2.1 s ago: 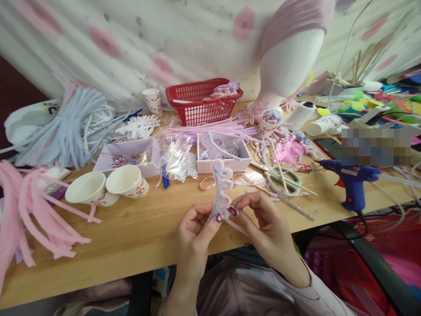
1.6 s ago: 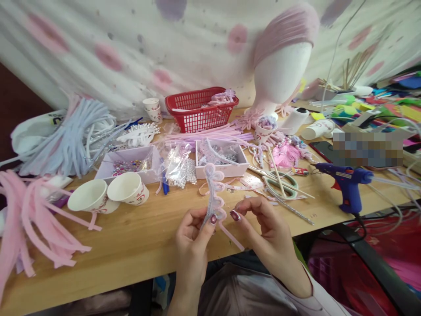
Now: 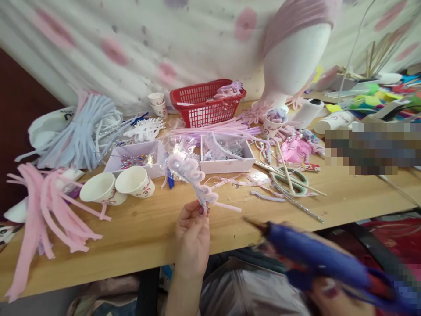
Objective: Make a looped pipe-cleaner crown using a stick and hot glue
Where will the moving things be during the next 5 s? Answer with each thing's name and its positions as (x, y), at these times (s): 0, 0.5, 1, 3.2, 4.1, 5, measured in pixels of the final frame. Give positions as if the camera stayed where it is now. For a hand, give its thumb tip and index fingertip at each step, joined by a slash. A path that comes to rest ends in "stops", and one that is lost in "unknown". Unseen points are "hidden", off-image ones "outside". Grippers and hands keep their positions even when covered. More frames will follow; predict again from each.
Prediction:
looped pink and blue pipe-cleaner crown: (197, 186) (203, 189) (207, 193) (214, 188) (216, 190) (212, 190)
blue hot glue gun: hidden (270, 211) (258, 198) (363, 180) stops
left hand: (206, 208)/(196, 204) (214, 209)/(205, 208) (213, 214)/(208, 214) (227, 216)/(216, 217) (232, 217)/(219, 221) (220, 216)/(213, 215)

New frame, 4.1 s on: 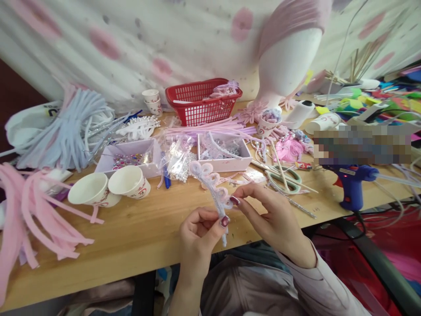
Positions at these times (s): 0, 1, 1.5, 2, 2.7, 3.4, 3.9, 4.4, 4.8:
blue hot glue gun: (351, 178) (351, 178) (350, 173) (321, 243) (295, 232) (301, 236) (301, 235) (290, 239) (279, 242)
left hand: (232, 216)/(218, 220) (220, 215)/(212, 215) (224, 218)/(216, 216) (227, 218)/(216, 216) (222, 218)/(216, 217) (221, 217)/(214, 215) stops
right hand: (235, 198)/(234, 203) (270, 199)/(264, 193) (338, 174)/(344, 186) (293, 250)/(268, 240) (273, 237)/(263, 239) (276, 238)/(280, 254) (275, 238)/(268, 230) (264, 241)/(271, 254) (252, 238)/(269, 254)

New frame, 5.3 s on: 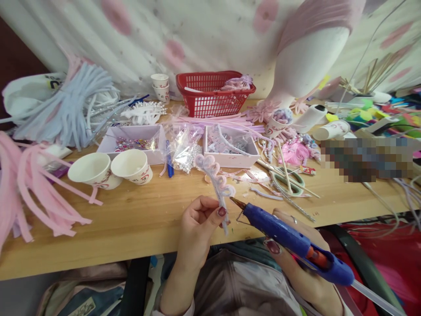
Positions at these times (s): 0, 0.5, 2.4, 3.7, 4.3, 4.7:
looped pink and blue pipe-cleaner crown: (217, 183) (220, 183) (220, 184) (204, 185) stops
blue hot glue gun: (295, 243) (300, 241) (357, 184) stops
right hand: (262, 233)/(270, 249) (267, 233)/(266, 240) (332, 235)/(324, 217) (235, 209)/(232, 219) (231, 206)/(228, 209) (238, 206)/(224, 207)

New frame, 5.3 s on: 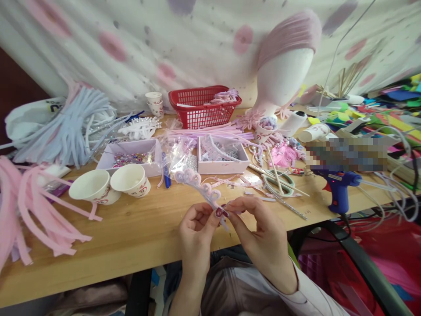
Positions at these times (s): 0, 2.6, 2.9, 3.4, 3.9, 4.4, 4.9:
looped pink and blue pipe-cleaner crown: (204, 191) (218, 219) (218, 218) (220, 224) (224, 225) (225, 226) (225, 232)
long wooden stick: (274, 169) (313, 225) (288, 220) (291, 231) (299, 235) (304, 237) (312, 236)
left hand: (221, 207)/(214, 208) (213, 241)/(207, 240) (216, 240)/(209, 242) (221, 240)/(215, 248) (220, 243)/(221, 250) (224, 247)/(226, 254) (227, 245)/(233, 250)
right hand: (232, 209)/(229, 210) (308, 194)/(312, 242) (287, 196)/(295, 244) (303, 204)/(308, 255) (314, 209)/(318, 261) (311, 210)/(320, 260) (316, 206)/(330, 258)

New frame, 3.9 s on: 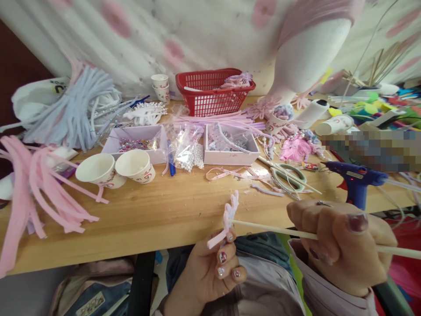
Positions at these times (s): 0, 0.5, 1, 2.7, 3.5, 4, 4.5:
looped pink and blue pipe-cleaner crown: (230, 217) (230, 218) (230, 223) (213, 193) (219, 197) (216, 195) (214, 200)
long wooden stick: (329, 238) (332, 239) (340, 239) hidden (352, 234) (299, 224) hidden
left hand: (225, 234)/(225, 241) (229, 238)/(230, 245) (232, 236)/(237, 242) (239, 217)/(234, 218) (228, 220)/(221, 230) (210, 220)/(210, 214) (206, 222)/(217, 206)
right hand: (341, 208)/(335, 263) (335, 209)/(337, 263) (342, 205)/(349, 261) unknown

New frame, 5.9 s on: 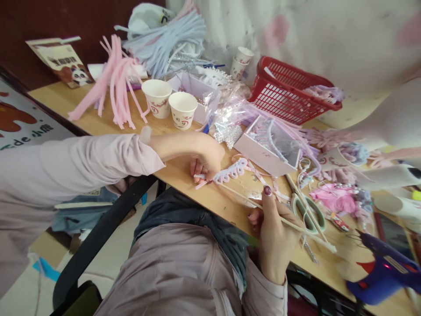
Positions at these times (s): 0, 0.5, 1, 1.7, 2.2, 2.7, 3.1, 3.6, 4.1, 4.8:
looped pink and blue pipe-cleaner crown: (226, 174) (226, 173) (227, 174) (227, 174) (227, 174) (227, 174) (219, 161) (214, 139) (231, 144) (227, 145)
long wooden stick: (276, 216) (268, 231) (267, 230) (270, 229) (270, 232) (274, 235) (307, 240) (254, 206) stops
left hand: (208, 180)/(208, 184) (209, 183)/(212, 182) (209, 184)/(210, 190) (209, 184)/(209, 187) (214, 181)/(219, 178) (213, 183)/(214, 181) (214, 184)/(208, 194) (235, 163)/(227, 173) (248, 165)/(240, 165) (240, 159)/(226, 163)
right hand: (267, 188)/(253, 216) (249, 208)/(248, 216) (246, 209)/(246, 217) (250, 206)/(250, 221) (246, 207)/(247, 221) (253, 208)/(251, 227) (277, 210)/(276, 210) (268, 184)/(252, 173) (247, 174)/(235, 169) (240, 170)/(234, 168)

